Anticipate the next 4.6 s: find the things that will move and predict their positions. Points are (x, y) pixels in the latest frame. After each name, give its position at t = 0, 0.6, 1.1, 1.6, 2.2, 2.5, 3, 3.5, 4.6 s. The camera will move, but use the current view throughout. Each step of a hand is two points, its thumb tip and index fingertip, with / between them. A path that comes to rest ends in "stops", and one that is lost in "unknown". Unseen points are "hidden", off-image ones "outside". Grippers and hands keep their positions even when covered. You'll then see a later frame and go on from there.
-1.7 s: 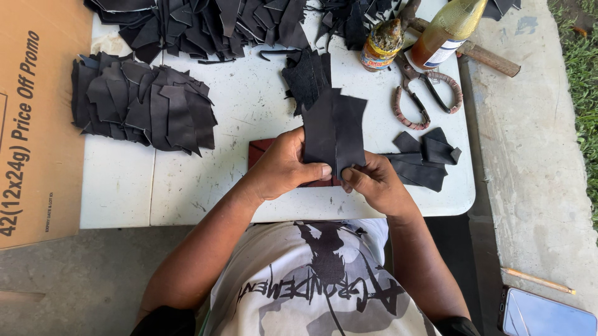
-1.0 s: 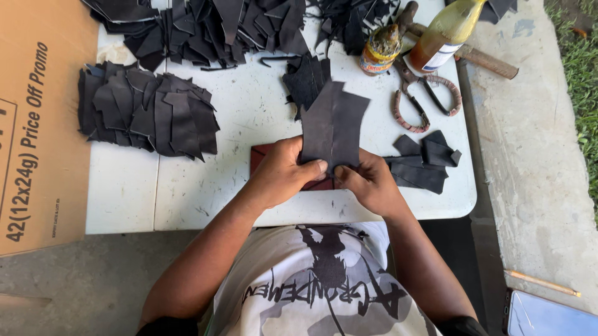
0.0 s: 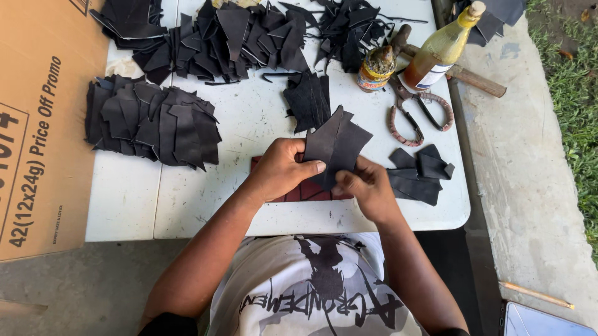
black leather panel of two joined scraps: (335, 147) (332, 153) (319, 175) (202, 131) stops
black leather scrap with pointed tip: hidden hidden hidden hidden (302, 99) (291, 73) (307, 119) (306, 132) (297, 181)
black leather scrap with curved notch: hidden hidden hidden hidden hidden (310, 104) (324, 101) (358, 105) (326, 170)
left hand: (323, 167)/(326, 158) (323, 167)/(324, 154) (316, 160)/(313, 163) (267, 137)/(258, 104) (298, 117)/(299, 94) (276, 59)/(277, 51) (307, 116)/(302, 109) (299, 124)/(305, 116) (298, 193)/(301, 169)
right hand: (341, 176)/(335, 169) (331, 168)/(325, 162) (325, 162)/(324, 163) (328, 136)/(328, 106) (306, 127)/(315, 83) (307, 131)/(314, 97) (323, 110)/(323, 103) (368, 127)/(368, 118) (328, 204)/(335, 174)

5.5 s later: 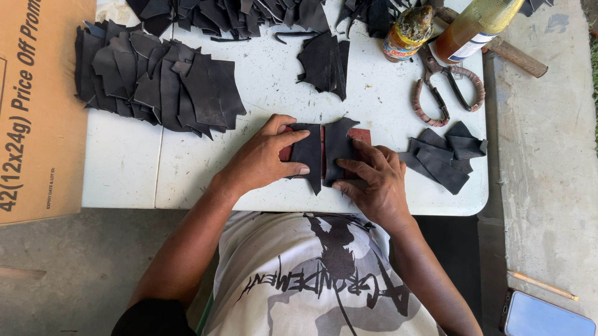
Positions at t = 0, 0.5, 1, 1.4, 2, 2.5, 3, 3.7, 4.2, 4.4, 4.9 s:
black leather scrap with pointed tip: (306, 155) (307, 154) (307, 154) (305, 153) (305, 153) (305, 153) (305, 157) (299, 167) (302, 167) (302, 166) (302, 159)
black leather scrap with curved notch: (338, 149) (335, 149) (335, 150) (334, 148) (334, 148) (334, 148) (333, 153) (330, 161) (333, 161) (332, 161) (329, 153)
left hand: (306, 174)/(306, 135) (306, 174)/(306, 134) (306, 174)/(306, 135) (269, 120)/(279, 91) (281, 122)/(290, 97) (279, 122)/(289, 97) (295, 155)/(280, 121) (294, 150)/(294, 133) (296, 149)/(296, 134) (296, 148)/(296, 132) (304, 135)/(302, 128)
right hand: (333, 190)/(340, 163) (332, 190)/(338, 164) (330, 190)/(336, 163) (384, 157)/(391, 131) (353, 169)/(359, 138) (354, 170)/(357, 137) (343, 164)/(367, 131) (339, 173)/(356, 127) (342, 173)/(353, 127) (341, 172)/(353, 125) (343, 148)/(362, 101)

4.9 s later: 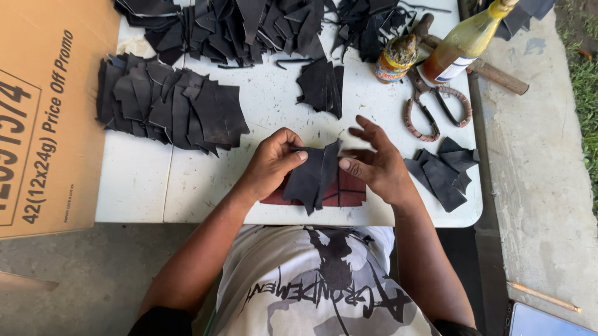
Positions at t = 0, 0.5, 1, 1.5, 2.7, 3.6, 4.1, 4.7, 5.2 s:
black leather scrap with pointed tip: (304, 176) (313, 174) (315, 168) (318, 178) (320, 177) (322, 180) (316, 181) (318, 178) (319, 177)
black leather scrap with curved notch: (329, 171) (340, 168) (350, 182) (349, 180) stops
left hand: (306, 154)/(304, 148) (322, 150)/(321, 140) (325, 152)/(328, 142) (332, 153)/(328, 147) (328, 164)/(332, 144) (331, 167)/(331, 144) (324, 171)/(325, 141) stops
right hand: (342, 166)/(358, 123) (343, 151)/(343, 132) (348, 162)/(351, 152) (348, 159)/(352, 150) (348, 162)/(350, 151) (345, 168)/(350, 160) (346, 174)/(347, 147) (347, 170)/(342, 160) (347, 173)/(343, 161)

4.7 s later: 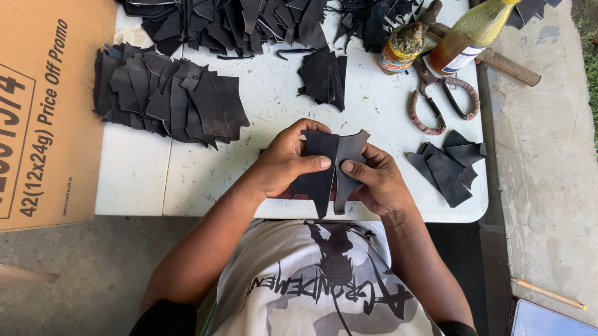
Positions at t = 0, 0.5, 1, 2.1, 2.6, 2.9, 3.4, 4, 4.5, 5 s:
black leather scrap with pointed tip: (318, 171) (319, 170) (320, 170) (321, 171) (321, 164) (330, 151) (330, 162) (330, 154) (325, 155) (328, 146)
black leather scrap with curved notch: (349, 169) (350, 170) (352, 171) (351, 173) (354, 165) (361, 157) (362, 172) (360, 161) (350, 168) (363, 147)
left hand: (328, 162)/(328, 132) (329, 164)/(329, 135) (329, 164)/(330, 135) (331, 167)/(331, 139) (331, 161)/(332, 142) (334, 159)/(340, 148) (335, 170)/(345, 156) (336, 161)/(331, 154) (333, 165)/(335, 156) (334, 166)/(340, 143)
right hand: (348, 163)/(343, 153) (348, 166)/(345, 154) (346, 167)/(345, 157) (343, 169)/(345, 160) (344, 157)/(346, 148) (353, 161)/(350, 144) (362, 174)/(353, 160) (349, 166)/(350, 157) (345, 172)/(347, 165) (352, 167)/(349, 151)

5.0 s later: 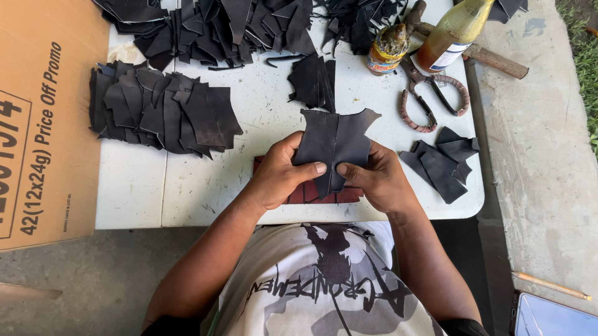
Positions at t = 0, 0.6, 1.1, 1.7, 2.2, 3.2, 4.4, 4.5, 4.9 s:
black leather scrap with pointed tip: (318, 149) (317, 150) (316, 152) (312, 137) (313, 136) (334, 133) (326, 133) (322, 137) (318, 140)
black leather scrap with curved notch: (352, 147) (351, 148) (351, 150) (348, 130) (349, 130) (377, 139) (358, 138) (352, 143) (351, 135)
left hand: (324, 169)/(329, 145) (321, 165)/(319, 144) (322, 166)/(312, 149) (323, 164)/(325, 140) (325, 169)/(322, 136) (330, 172)/(337, 127) (329, 165)/(323, 133) (328, 168)/(326, 137) (328, 171)/(323, 145)
right hand: (342, 168)/(339, 153) (336, 170)/(336, 157) (336, 170)/(336, 157) (341, 161)/(340, 156) (345, 168)/(343, 154) (351, 182)/(347, 177) (337, 177)/(346, 175) (336, 178)/(342, 175) (343, 176)/(341, 173)

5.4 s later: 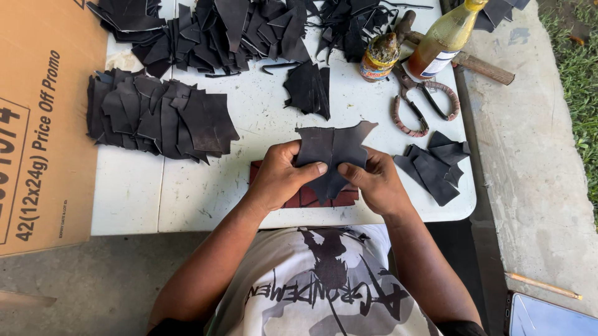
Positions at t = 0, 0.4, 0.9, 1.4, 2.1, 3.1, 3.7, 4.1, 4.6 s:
black leather scrap with pointed tip: (317, 159) (319, 175) (316, 173) (312, 186) (310, 171) (311, 188) (203, 123) stops
black leather scrap with curved notch: (349, 155) (351, 172) (349, 174) (338, 190) (333, 167) (331, 184) (228, 120) stops
small angular black leather scrap: hidden hidden hidden hidden (307, 89) (307, 89) (307, 89) (325, 87) (299, 66)
left hand: (323, 167)/(327, 158) (328, 178)/(335, 165) (326, 177)/(332, 163) (323, 187)/(323, 181) (310, 170)/(308, 143) (306, 167)/(306, 157) (308, 124)/(303, 87) (323, 116)/(321, 82) (291, 61)/(290, 74)
right hand: (342, 167)/(338, 160) (347, 175)/(334, 168) (342, 181)/(340, 184) (335, 191)/(335, 188) (325, 200)/(326, 171) (339, 210)/(337, 200) (335, 138)/(341, 113) (338, 126)/(349, 84) (348, 119)/(363, 82)

